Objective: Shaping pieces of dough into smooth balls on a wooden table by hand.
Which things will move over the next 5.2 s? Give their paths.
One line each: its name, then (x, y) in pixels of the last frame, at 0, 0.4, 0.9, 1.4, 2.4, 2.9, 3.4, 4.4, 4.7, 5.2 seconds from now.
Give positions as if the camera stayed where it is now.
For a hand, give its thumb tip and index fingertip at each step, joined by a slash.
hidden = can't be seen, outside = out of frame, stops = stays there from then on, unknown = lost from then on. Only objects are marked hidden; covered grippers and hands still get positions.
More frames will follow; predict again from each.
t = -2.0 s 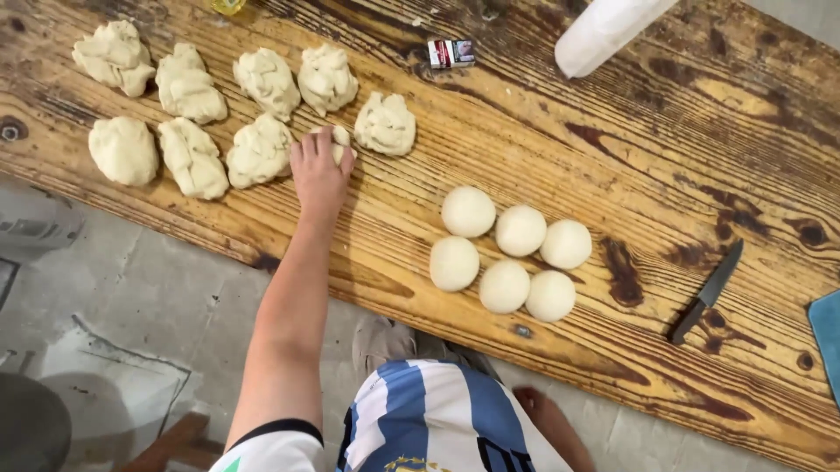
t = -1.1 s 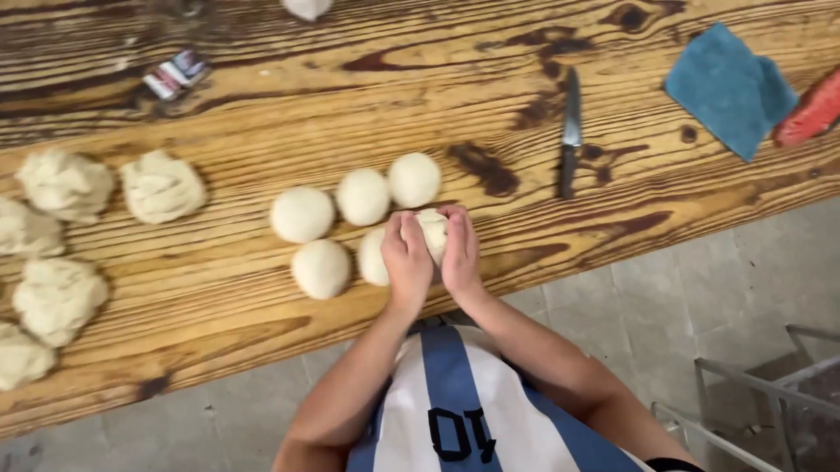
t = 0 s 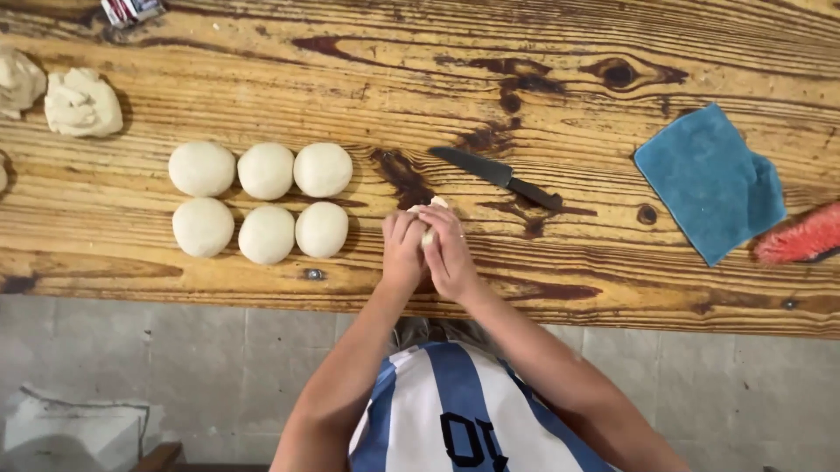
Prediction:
pale dough piece: (428, 223) (425, 218) (418, 235) (418, 269) (426, 243) (406, 243) (414, 227) (428, 234) (409, 247) (423, 244)
black-handled kitchen knife: (497, 176) (497, 176) (497, 176) (497, 176) (497, 176) (487, 187) (517, 150) stops
left hand: (438, 234)/(426, 229) (416, 224)/(410, 204) (413, 226)/(414, 222) (412, 237)/(413, 239) (393, 222)/(407, 220) (415, 230)/(409, 234) (417, 224)/(415, 212) (419, 223)/(417, 227) (422, 231)/(419, 241) (400, 221)/(413, 231)
right hand: (432, 241)/(421, 214) (438, 209)/(428, 207) (439, 228)/(424, 220) (430, 229)/(419, 238) (456, 218)/(444, 228) (468, 206)/(471, 186) (435, 234)/(438, 205) (438, 209)/(432, 217) (434, 218)/(423, 230) (437, 212)/(429, 226)

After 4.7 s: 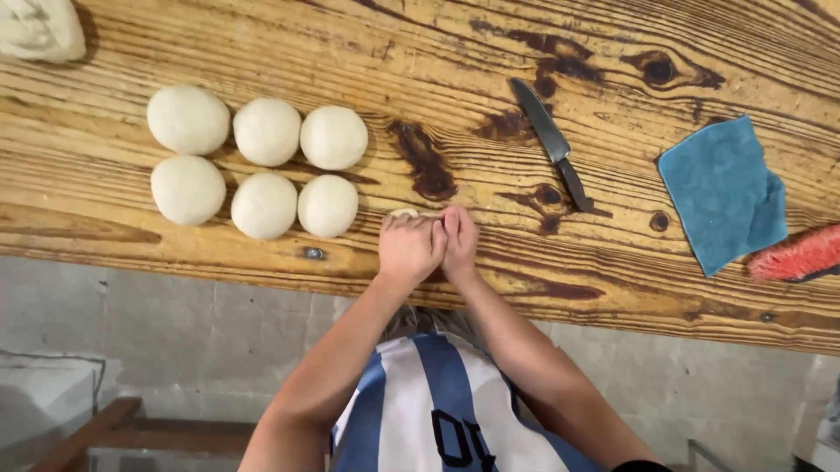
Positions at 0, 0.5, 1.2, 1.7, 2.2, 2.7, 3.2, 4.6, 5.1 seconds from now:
pale dough piece: (423, 232) (439, 231) (427, 235) (437, 190) (414, 188) (430, 214) (435, 186) (401, 141) (399, 144)
pale dough piece: (39, 28) (39, 28) (39, 28) (39, 28) (39, 28) (39, 28) (39, 28) (39, 28) outside
left hand: (440, 217)/(433, 226) (420, 205)/(432, 216) (427, 219)/(422, 221) (426, 191)/(426, 164) (407, 190)/(415, 161) (420, 209)/(421, 175) (422, 189)/(427, 164) (103, 144)/(89, 133) outside
right hand: (453, 204)/(438, 214) (457, 198)/(445, 211) (436, 215)/(429, 219) (436, 191)/(429, 163) (419, 189)/(412, 167) (433, 209)/(433, 185) (426, 190)/(429, 159) (386, 167)/(417, 119) (389, 213)/(399, 200)

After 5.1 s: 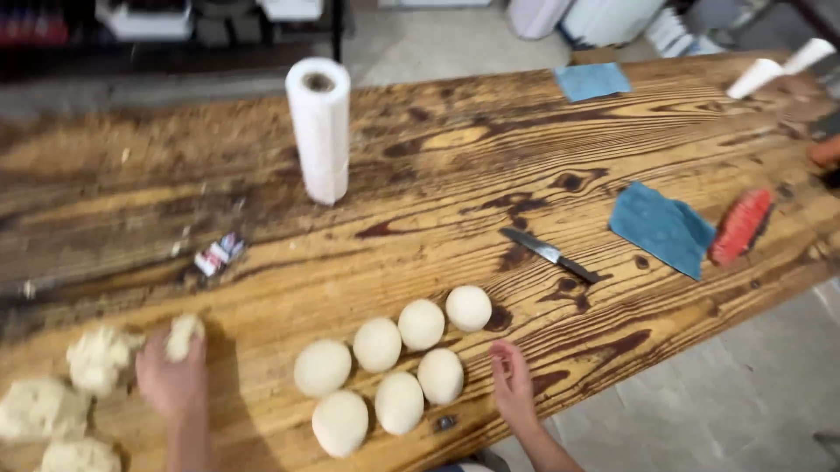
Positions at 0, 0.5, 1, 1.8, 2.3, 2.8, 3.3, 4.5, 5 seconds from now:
pale dough piece: (181, 341) (407, 354) (531, 348) (529, 363) (531, 362) (528, 354) (525, 348) (526, 337) (533, 325)
left hand: (200, 340)/(177, 330) (395, 359)/(385, 346) (513, 331)/(514, 333) (504, 345)/(504, 349) (520, 343)/(514, 351) (499, 334)/(503, 335) (507, 330)/(511, 334) (519, 322)/(513, 325) (525, 313)/(525, 307)
right hand: (496, 356)/(493, 344) (427, 339)/(420, 336) (541, 312)/(534, 327) (536, 342)/(529, 351) (533, 334)/(536, 348) (529, 325)/(534, 335) (531, 327)/(531, 337) (526, 315)/(523, 327) (545, 311)/(530, 311)

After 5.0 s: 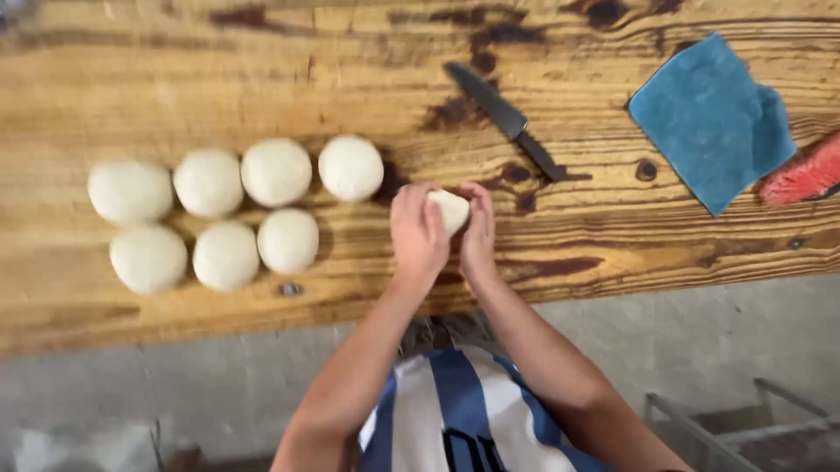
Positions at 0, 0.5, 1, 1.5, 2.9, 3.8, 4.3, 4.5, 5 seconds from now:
pale dough piece: (445, 214) (451, 227) (454, 220) (451, 217) (463, 253) (425, 236) (395, 242) (355, 228) (355, 228)
left hand: (426, 197)/(439, 187) (450, 220)/(447, 217) (452, 207)/(447, 202) (440, 210)/(444, 199) (453, 247)/(448, 212) (419, 242)/(423, 210) (323, 250)/(354, 210) (213, 304)/(232, 283) outside
right hand: (476, 199)/(459, 193) (472, 202)/(459, 209) (465, 193)/(455, 208) (485, 200)/(467, 196) (460, 251)/(453, 214) (429, 240)/(427, 210) (448, 229)/(419, 198) (448, 232)/(431, 211) (442, 242)/(438, 232)

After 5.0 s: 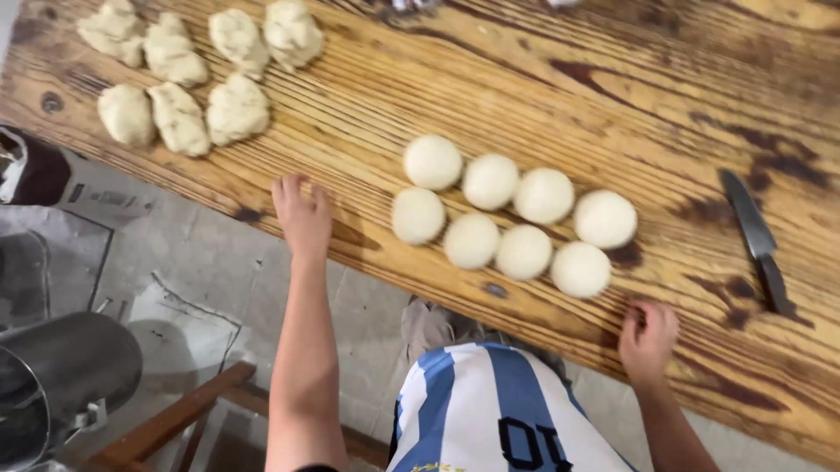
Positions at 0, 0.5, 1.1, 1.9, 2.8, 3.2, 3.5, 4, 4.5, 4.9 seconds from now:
pale dough piece: (238, 110) (233, 87) (317, 135) (326, 188) (323, 177) (333, 183) (325, 187) (343, 180) (338, 194) (341, 198)
left hand: (313, 192)/(303, 183) (224, 75)/(200, 69) (281, 123)/(288, 113) (307, 152)/(311, 164) (288, 140)/(302, 149) (313, 143)/(318, 159) (311, 157)/(315, 164) (309, 146)/(324, 162) (310, 144)/(328, 157) (318, 165)/(328, 175)
right hand: (633, 320)/(633, 310) (630, 319)/(628, 313) (306, 129)/(312, 110) (320, 153)/(326, 157) (331, 134)/(327, 139) (327, 132)/(329, 147) (316, 152)/(324, 153) (321, 151)/(327, 156) (342, 152)/(339, 159) (330, 153)/(329, 165)

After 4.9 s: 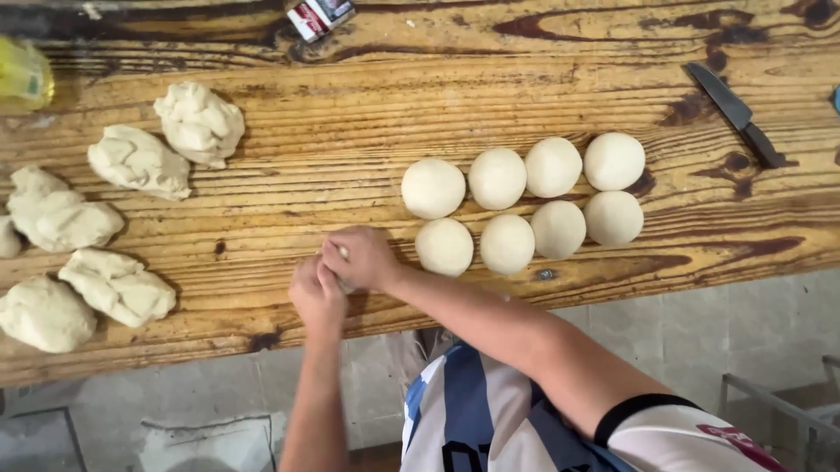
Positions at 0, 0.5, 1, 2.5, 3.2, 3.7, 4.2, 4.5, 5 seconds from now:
pale dough piece: (339, 267) (322, 250) (308, 255) (294, 207) (284, 251) (282, 190) (241, 198) (254, 172) (290, 184)
left hand: (310, 257)/(322, 258) (303, 241)/(308, 232) (283, 252)/(297, 248) (272, 211)/(285, 209) (269, 229)/(276, 220) (259, 185)/(273, 158) (276, 176)/(271, 149) (262, 180)/(262, 149) (267, 188)/(283, 155)
right hand: (322, 241)/(325, 252) (315, 222)/(316, 228) (326, 216)/(316, 222) (307, 197)/(307, 203) (274, 226)/(279, 221) (271, 193)/(274, 161) (243, 199)/(243, 171) (258, 175)/(258, 144) (286, 207)/(287, 172)

